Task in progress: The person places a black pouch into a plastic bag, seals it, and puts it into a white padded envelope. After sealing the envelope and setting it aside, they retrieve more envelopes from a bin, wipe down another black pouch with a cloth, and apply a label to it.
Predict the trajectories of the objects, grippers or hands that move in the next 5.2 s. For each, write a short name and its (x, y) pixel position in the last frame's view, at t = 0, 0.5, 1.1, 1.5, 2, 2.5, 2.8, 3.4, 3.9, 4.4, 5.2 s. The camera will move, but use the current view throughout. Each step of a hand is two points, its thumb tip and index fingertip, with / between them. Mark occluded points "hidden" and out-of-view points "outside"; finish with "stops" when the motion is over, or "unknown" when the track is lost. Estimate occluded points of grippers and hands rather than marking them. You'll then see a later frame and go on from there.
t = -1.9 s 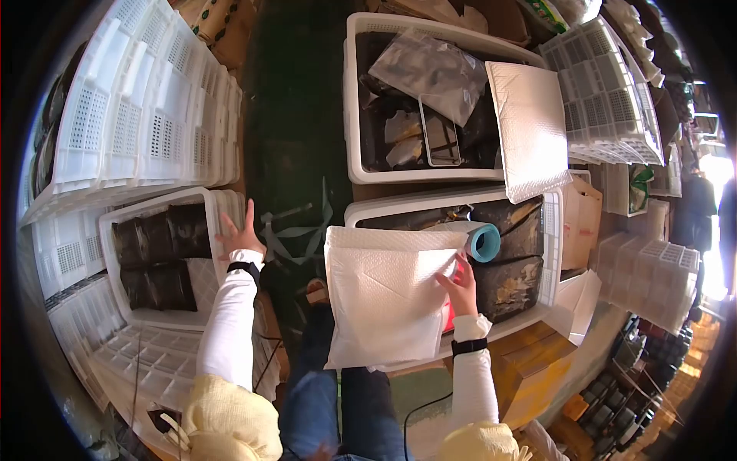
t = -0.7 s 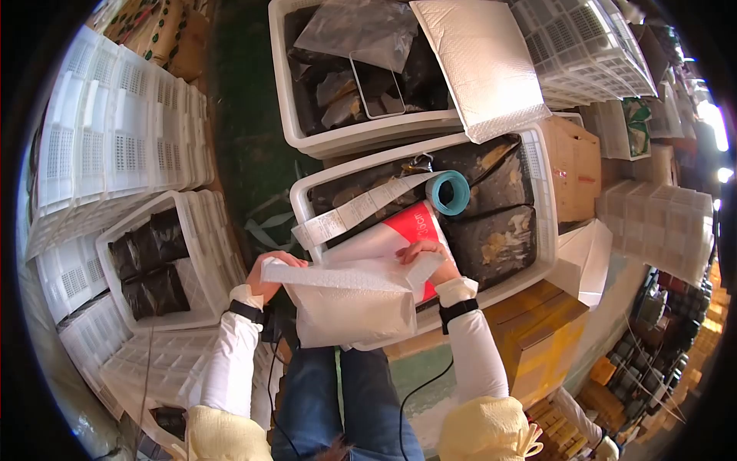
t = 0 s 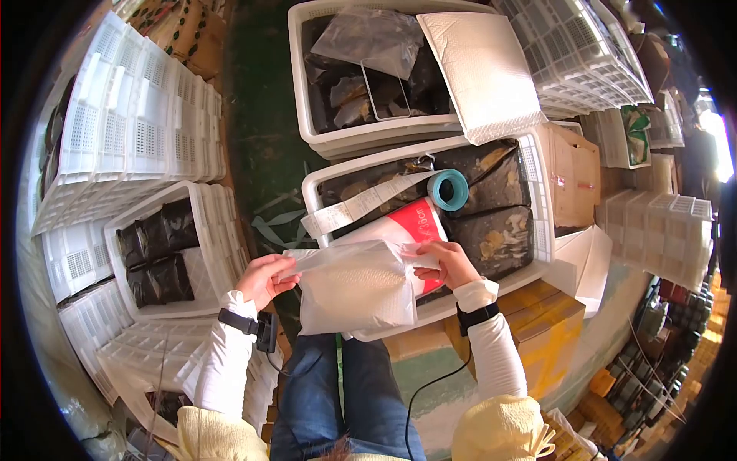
filled white padded envelope: (355, 288) (355, 290) (357, 291) (355, 290) (355, 290) (354, 285) (356, 288) (365, 301) (372, 292) (351, 391) (140, 265)
left hand: (286, 260)/(292, 262) (290, 296)/(279, 265) (297, 299)/(283, 271) (295, 296)/(281, 275) (356, 293)/(310, 285) (327, 275)/(307, 283) (312, 275)/(313, 279) (343, 314)/(335, 299) (369, 328)/(326, 301) (309, 449)/(268, 389) (118, 253)/(139, 264)
right hand: (426, 245)/(416, 247) (432, 283)/(430, 260) (425, 296)/(430, 272) (413, 288)/(424, 274) (380, 304)/(418, 288) (375, 283)/(408, 271) (399, 280)/(402, 289) (416, 277)/(411, 284) (425, 276)/(411, 272) (423, 358)/(393, 338) (143, 256)/(151, 250)

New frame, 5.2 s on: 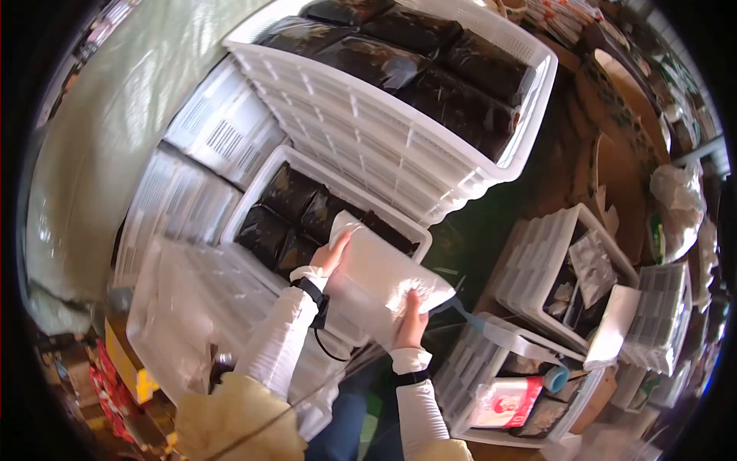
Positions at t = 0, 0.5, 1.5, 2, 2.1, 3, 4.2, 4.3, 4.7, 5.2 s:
filled white padded envelope: (378, 280) (337, 287) (344, 288) (344, 288) (344, 288) (344, 288) (344, 288) (344, 288) (344, 288) hidden
left hand: (348, 234)/(344, 258) (312, 256)/(309, 269) (301, 240)/(293, 238) (345, 357)/(350, 343) (348, 417)/(353, 400) (367, 426)/(371, 418) unknown
right hand: (416, 294)/(411, 288) (368, 291)/(364, 300) (383, 331)/(384, 328) (505, 404)/(488, 398) (524, 415)/(508, 407) (533, 401)/(515, 394) (526, 414)/(517, 407) (522, 403)/(514, 396) (537, 348)/(531, 348) (613, 245)/(608, 240)

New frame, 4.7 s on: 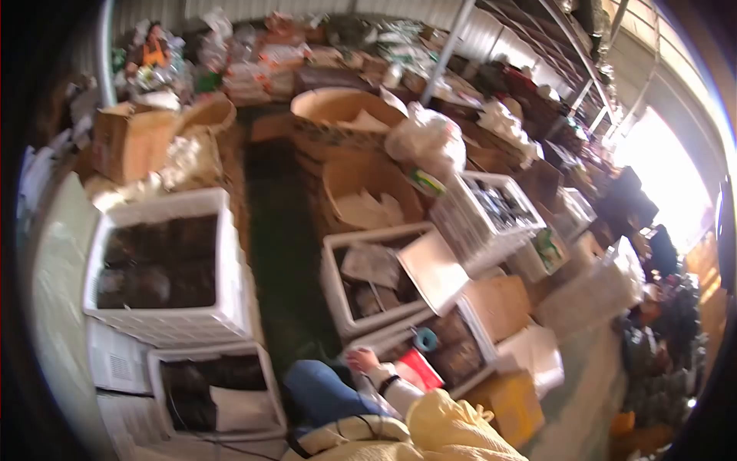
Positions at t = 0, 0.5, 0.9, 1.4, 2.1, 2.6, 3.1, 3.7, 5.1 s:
stack of white padded envelopes: (359, 211) (359, 211) (359, 211) (359, 211) (359, 211) (358, 221) (348, 232) (350, 230) (404, 148)
right hand: (347, 350)/(345, 353) (344, 253)/(339, 253) (381, 223)/(377, 223) (370, 192)/(367, 195) (381, 212)/(381, 213) (360, 236)/(357, 243) (346, 248)/(345, 258) (347, 245)/(347, 256) (368, 143)/(373, 148)

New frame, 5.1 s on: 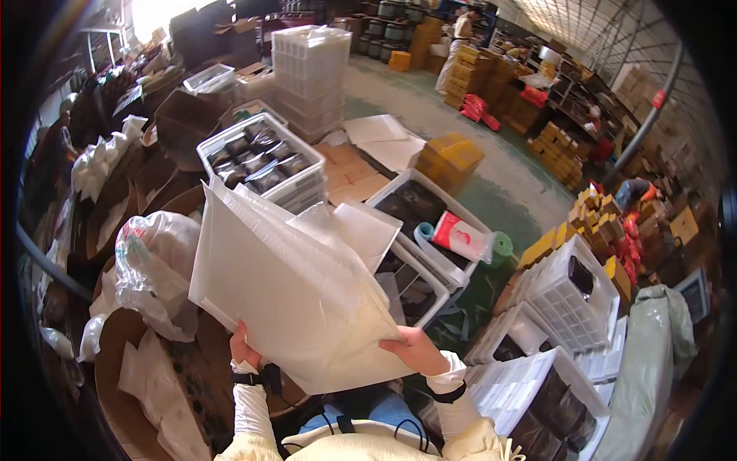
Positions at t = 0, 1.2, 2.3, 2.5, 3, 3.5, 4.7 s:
stack of white padded envelopes: (294, 294) (473, 283) (576, 241) (550, 201) (482, 201) (462, 150) (422, 199)
left hand: (237, 319)/(249, 311) (456, 263)/(452, 254) (572, 210)/(572, 207) (547, 178)/(541, 174) (510, 198)/(502, 199) (493, 201)/(481, 206) (501, 221)/(496, 226)
right hand: (381, 344)/(376, 335) (532, 277)/(519, 272) (592, 252)/(595, 255) (574, 205)/(575, 205) (514, 173)/(506, 172) (500, 145)/(496, 138) (458, 209)/(452, 195)

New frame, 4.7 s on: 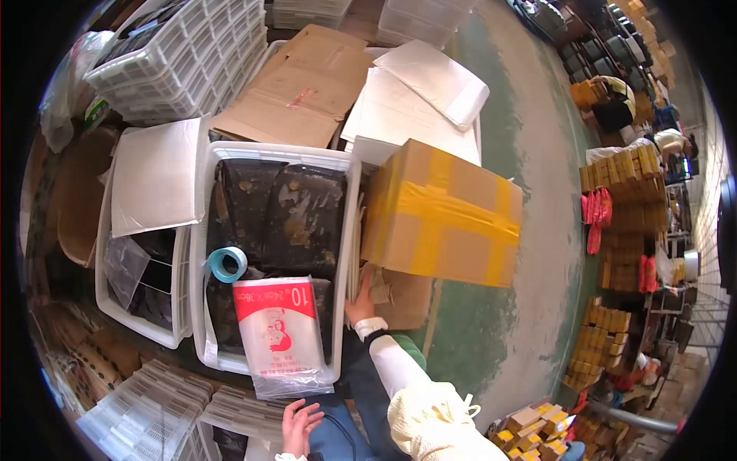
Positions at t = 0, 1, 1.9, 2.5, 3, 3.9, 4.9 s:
stack of white padded envelopes: (364, 219) (361, 259) (361, 259) hidden hidden hidden hidden
beige wiping cloth: (380, 288) (380, 288) (394, 329) (249, 368) (228, 426) outside outside
left hand: (304, 413)/(304, 401) (280, 415)/(278, 412) (266, 381)/(252, 390) (273, 420)/(270, 418) (275, 455)/(278, 450) outside outside
right hand: (344, 297)/(371, 271) (376, 326)/(377, 321) (417, 326)/(424, 317) (252, 353)/(244, 343) (226, 417)/(216, 415) outside outside

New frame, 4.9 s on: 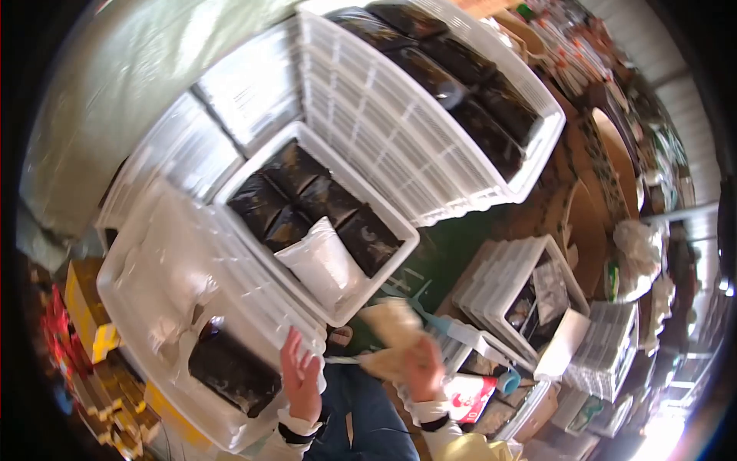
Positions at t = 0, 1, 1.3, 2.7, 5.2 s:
beige wiping cloth: (391, 337) hidden hidden (483, 381) (483, 381)
black pouch: (370, 240) (361, 236) (362, 236) (380, 274) hidden
left hand: (316, 359)/(297, 334) (359, 245)/(355, 260) (358, 239)/(353, 257) (362, 282)/(394, 278) unknown
right hand: (408, 354)/(419, 338) (375, 222)/(385, 221) (368, 221)/(386, 221) (373, 332)/(376, 304) unknown

